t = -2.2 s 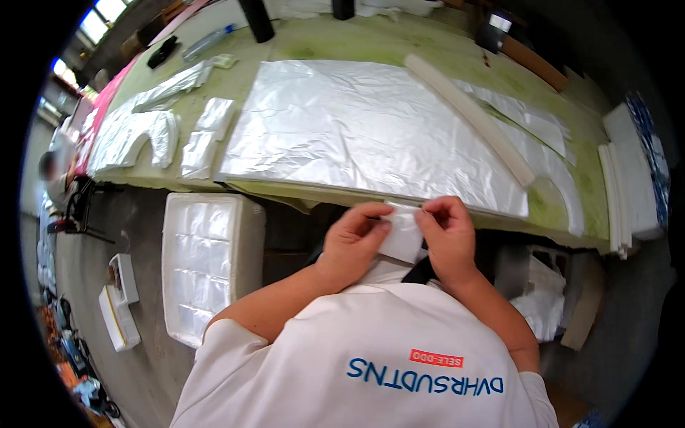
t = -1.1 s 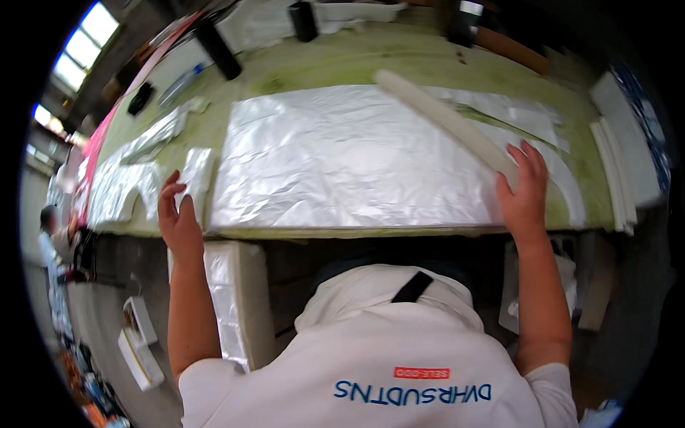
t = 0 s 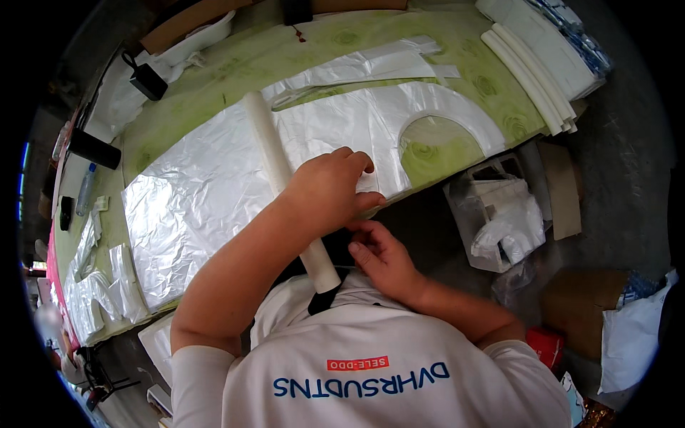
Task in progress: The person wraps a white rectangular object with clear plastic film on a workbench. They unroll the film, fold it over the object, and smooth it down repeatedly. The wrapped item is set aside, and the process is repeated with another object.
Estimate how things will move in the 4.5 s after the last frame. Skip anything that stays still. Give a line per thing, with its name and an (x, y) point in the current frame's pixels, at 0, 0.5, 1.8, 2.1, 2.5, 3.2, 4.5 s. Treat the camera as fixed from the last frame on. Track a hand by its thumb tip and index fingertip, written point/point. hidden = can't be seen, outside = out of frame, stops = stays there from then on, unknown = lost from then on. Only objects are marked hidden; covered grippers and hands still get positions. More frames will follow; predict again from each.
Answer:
long cream-white tube: (287, 190) (287, 190) (287, 190) (287, 190) (278, 191) (251, 209) (240, 212)
thin white plastic sheet: (278, 187) (302, 174) (264, 178) (260, 184) (249, 183) (239, 192) (227, 196)
left hand: (368, 194)/(363, 172) (353, 163)/(349, 162) (168, 205)/(161, 198) (225, 200)/(213, 168) (274, 215)/(258, 176) (250, 223)/(247, 188) (203, 218)/(184, 202)
right hand: (350, 252)/(346, 227) (383, 203)/(383, 189) (392, 119)/(396, 96) (400, 117)/(399, 97) (295, 259)/(276, 238) (254, 179)/(237, 155) (226, 237)/(202, 202)

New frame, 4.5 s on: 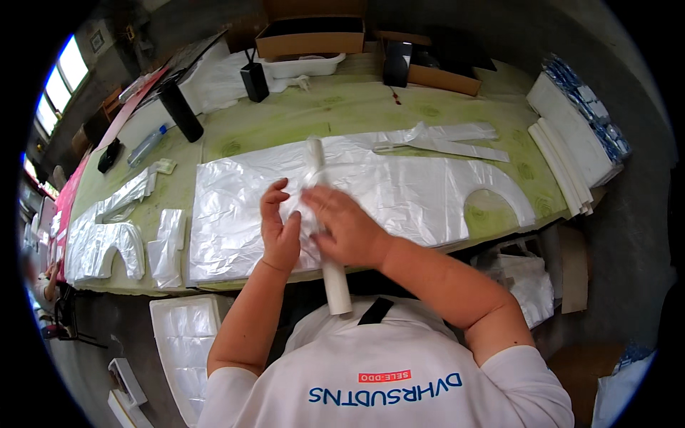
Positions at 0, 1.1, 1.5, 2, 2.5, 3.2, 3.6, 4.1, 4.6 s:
long cream-white tube: (324, 225) (212, 237) (198, 241) (235, 249) (248, 251) (319, 260) (324, 264) (336, 241) (350, 235)
thin white plastic sheet: (319, 207) (211, 218) (197, 219) (246, 221) (260, 225) (325, 223) (328, 230) (333, 216) (343, 210)
left hand: (295, 216)/(285, 195) (242, 262)/(224, 228) (213, 265)/(184, 235) (243, 264)/(224, 235) (257, 283)/(241, 241) (334, 284)/(308, 247) (337, 316)/(304, 272) (346, 286)/(332, 264) (368, 293)/(351, 253)
right hand: (313, 239)/(304, 202) (362, 299)/(352, 294) (364, 297)/(355, 293) (365, 295)/(357, 290) (363, 296)/(353, 291) (343, 260)/(335, 265) (335, 272)/(334, 286) (355, 258)/(349, 253) (361, 260)/(359, 247)

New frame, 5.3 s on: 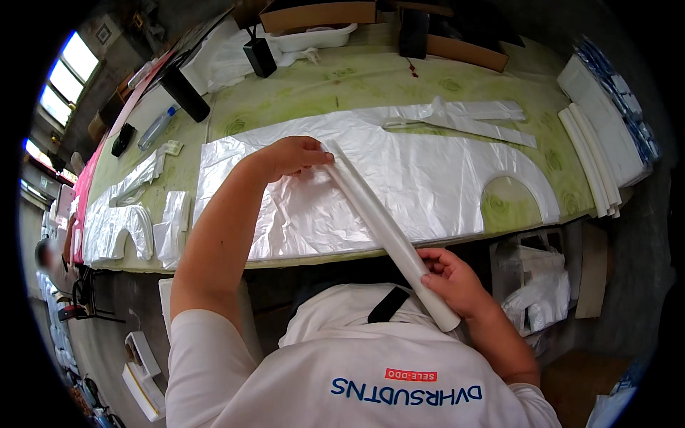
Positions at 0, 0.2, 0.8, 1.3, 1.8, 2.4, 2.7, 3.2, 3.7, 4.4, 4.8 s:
long cream-white tube: (387, 231) (387, 230) (404, 246) (471, 291) (394, 197) (406, 139) stops
thin white plastic sheet: (369, 205) (368, 204) (361, 193) (357, 199) (356, 224) (344, 215) (345, 193) (336, 211) (337, 209) (340, 218) (349, 248)
left hand: (332, 159)/(321, 154) (328, 155)/(324, 157) (319, 140)/(316, 142) (334, 155)/(319, 120) (351, 268)/(377, 243) (348, 264)/(368, 248) (336, 224)/(298, 174) (361, 255)/(348, 200) (364, 251)/(348, 194) (351, 262)/(349, 212) (331, 265)/(351, 233)
right hand: (421, 280)/(415, 254) (420, 277)/(412, 253) (453, 338)/(454, 308) (491, 356)/(497, 325) (460, 221)/(453, 190) (388, 249)/(372, 227) (356, 198)/(360, 200) (357, 220)/(361, 218) (355, 213)/(362, 210) (365, 240)/(365, 226) (377, 282)/(377, 257)

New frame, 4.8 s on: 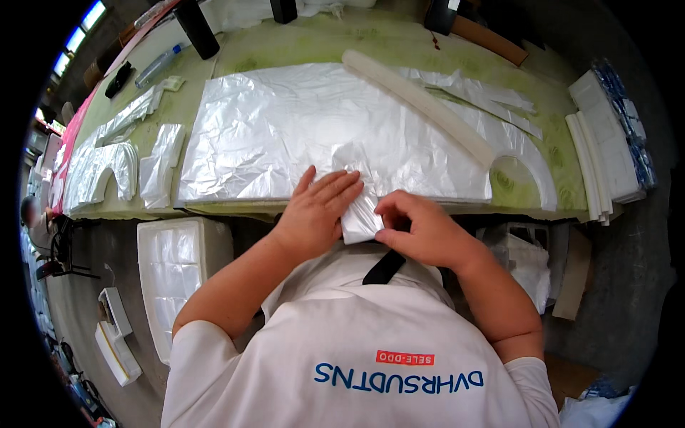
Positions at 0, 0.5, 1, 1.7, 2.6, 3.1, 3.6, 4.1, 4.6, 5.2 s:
long cream-white tube: (424, 104) (424, 104) (424, 104) (424, 104) (424, 104) (424, 104) (424, 104) (424, 104) (424, 104) (421, 125)
thin white plastic sheet: (355, 197) (353, 199) (351, 196) (347, 170) (342, 188) (350, 225) (352, 227) (303, 197) (164, 131) (167, 134)
left hand: (331, 215)/(358, 182) (347, 219)/(359, 186) (331, 209)/(356, 184) (326, 190)/(319, 158) (334, 212)/(341, 209) (335, 224)/(348, 211) (339, 232)/(336, 214) (281, 196)/(283, 175) (151, 137)/(155, 120) (349, 180)/(362, 169)
right hand: (382, 236)/(385, 210) (348, 241)/(335, 229) (372, 217)/(356, 183) (365, 186)/(372, 185) (351, 204)/(348, 172) (358, 218)/(359, 203) (363, 214)/(371, 197) (381, 206)/(388, 192) (388, 202)/(391, 194) (454, 185)/(458, 155)

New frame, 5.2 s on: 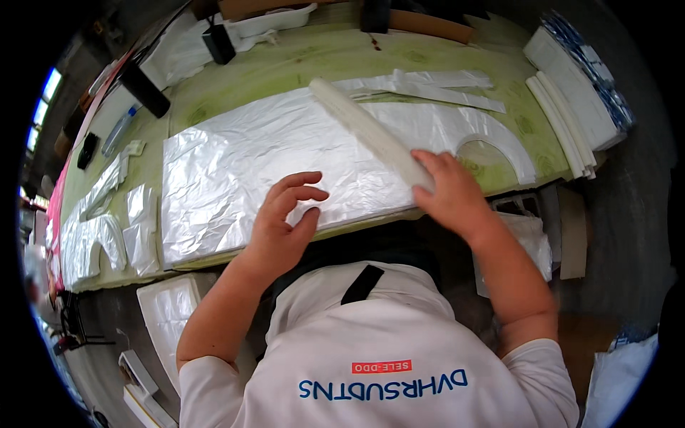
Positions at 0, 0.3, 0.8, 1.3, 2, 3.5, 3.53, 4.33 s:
long cream-white tube: (375, 136) (371, 179) (369, 175) (369, 175) (369, 175) (358, 173) (358, 173) (360, 182)
thin white plastic sheet: (321, 166) (321, 166) (321, 166) (352, 165) (392, 134) (329, 156) (329, 155) (335, 158)
left hand: (312, 213)/(322, 199) (377, 194)/(386, 168) (427, 196)/(433, 175) (417, 164)/(409, 162) (398, 84)/(392, 79) (303, 190)/(310, 185) (301, 190)/(307, 186) (335, 167)/(329, 133)
right hand: (421, 188)/(419, 156) (379, 229)/(385, 199) (433, 220)/(434, 205) (444, 199)/(445, 186) (455, 131)/(464, 102) (362, 272)/(375, 202) (366, 269)/(380, 200) (372, 275)/(384, 215)

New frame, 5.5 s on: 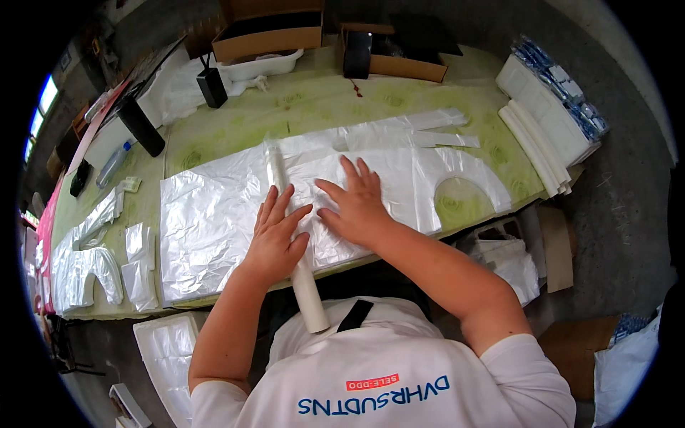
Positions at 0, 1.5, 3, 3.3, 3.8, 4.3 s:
long cream-white tube: (291, 235) (285, 231) (220, 243) (198, 250) (172, 253) (211, 255)
thin white plastic sheet: (289, 214) (274, 208) (214, 223) (194, 231) (169, 230) (206, 224)
left hand: (303, 237)/(309, 209) (311, 248)/(319, 222) (199, 229)/(189, 210) (190, 248)/(188, 232) (189, 257)/(157, 238) (203, 254)/(195, 233)
right hand: (323, 212)/(321, 182) (289, 269)/(274, 254) (330, 298)/(320, 296) stops

